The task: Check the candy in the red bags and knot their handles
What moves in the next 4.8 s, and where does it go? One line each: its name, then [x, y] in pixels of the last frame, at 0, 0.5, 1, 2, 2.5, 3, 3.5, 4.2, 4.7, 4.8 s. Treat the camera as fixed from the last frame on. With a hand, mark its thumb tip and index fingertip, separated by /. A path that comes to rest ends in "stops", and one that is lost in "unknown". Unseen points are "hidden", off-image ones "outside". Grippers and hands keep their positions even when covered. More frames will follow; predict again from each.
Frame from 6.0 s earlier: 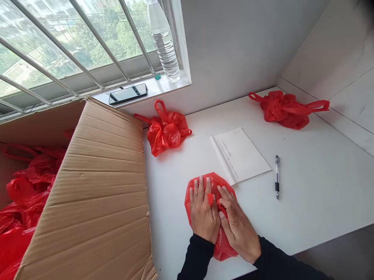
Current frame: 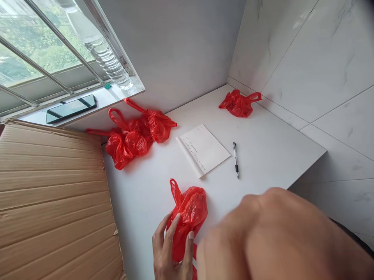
red plastic candy bag: hidden [184, 222] [183, 220] [176, 222] [172, 224] [162, 235] [175, 229] [178, 227] [174, 229] [175, 229]

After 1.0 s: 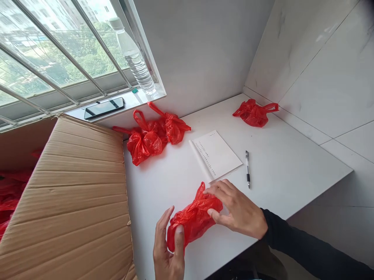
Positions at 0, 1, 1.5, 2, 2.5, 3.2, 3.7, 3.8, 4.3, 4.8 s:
red plastic candy bag: [194, 218] [188, 217] [186, 218] [178, 225] [187, 224] stops
left hand: [179, 225]/[174, 210] [157, 224]/[156, 217] [142, 228]/[137, 225] [155, 230]/[153, 235] [152, 233]/[152, 218] [169, 231]/[162, 231] [157, 218]/[161, 220] [156, 218]/[161, 221] stops
right hand: [212, 210]/[205, 198] [221, 189]/[220, 187] [230, 186]/[232, 188] [195, 226]/[188, 224] [220, 217]/[217, 216] [212, 217]/[202, 208] [206, 211]/[200, 207] [204, 217]/[201, 212] [199, 216]/[200, 213] [205, 211]/[195, 206]

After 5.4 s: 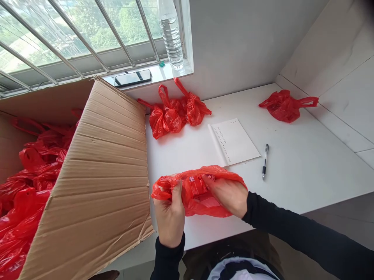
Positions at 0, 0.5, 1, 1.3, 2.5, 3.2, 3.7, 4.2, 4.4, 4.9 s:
red plastic candy bag: [199, 191] [201, 191] [197, 193] [198, 192] [209, 193] [245, 229] [239, 221] [244, 228] [228, 217] [233, 216]
left hand: [179, 179]/[183, 184] [179, 182]/[183, 186] [176, 183]/[180, 187] [178, 182]/[182, 187] [187, 209]/[192, 197] [229, 219]/[208, 177] [239, 227]/[245, 212] unknown
right hand: [215, 187]/[207, 178] [220, 183]/[216, 182] unknown

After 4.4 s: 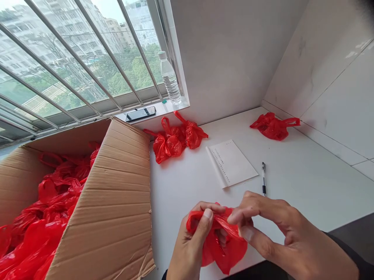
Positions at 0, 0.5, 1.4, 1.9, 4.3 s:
red plastic candy bag: [221, 237] [230, 238] [227, 231] [221, 222] [163, 159]
left hand: [213, 211]/[222, 215] [222, 233]/[231, 227] [207, 225]/[211, 205] [207, 230]/[202, 209] [165, 153]/[158, 146]
right hand: [242, 232]/[230, 229] [224, 212]/[211, 207] [230, 202]/[230, 208] [237, 201]/[238, 205] unknown

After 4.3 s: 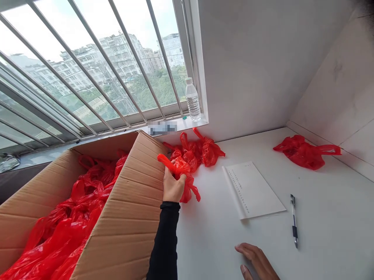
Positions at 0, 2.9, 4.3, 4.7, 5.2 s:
red plastic candy bag: [182, 174] [232, 147] stops
red plastic candy bag: [303, 153] [236, 214] [240, 233] stops
left hand: [184, 168]/[178, 160] [217, 228]/[229, 240] [232, 245]/[237, 239] [217, 239]/[220, 233] [228, 245]/[217, 221]

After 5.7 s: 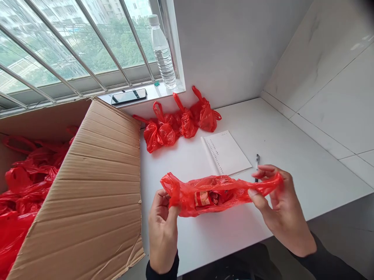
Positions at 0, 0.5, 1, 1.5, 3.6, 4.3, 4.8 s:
red plastic candy bag: [210, 196] [204, 195] [205, 196] [202, 200] [209, 202] [213, 205] [212, 202]
left hand: [178, 197]/[178, 194] [183, 196]/[186, 192] [194, 196]/[195, 207] [177, 200]/[179, 193] [191, 203]/[192, 191] stops
right hand: [253, 191]/[261, 171] [219, 202]/[211, 205] [210, 195]/[212, 198] unknown

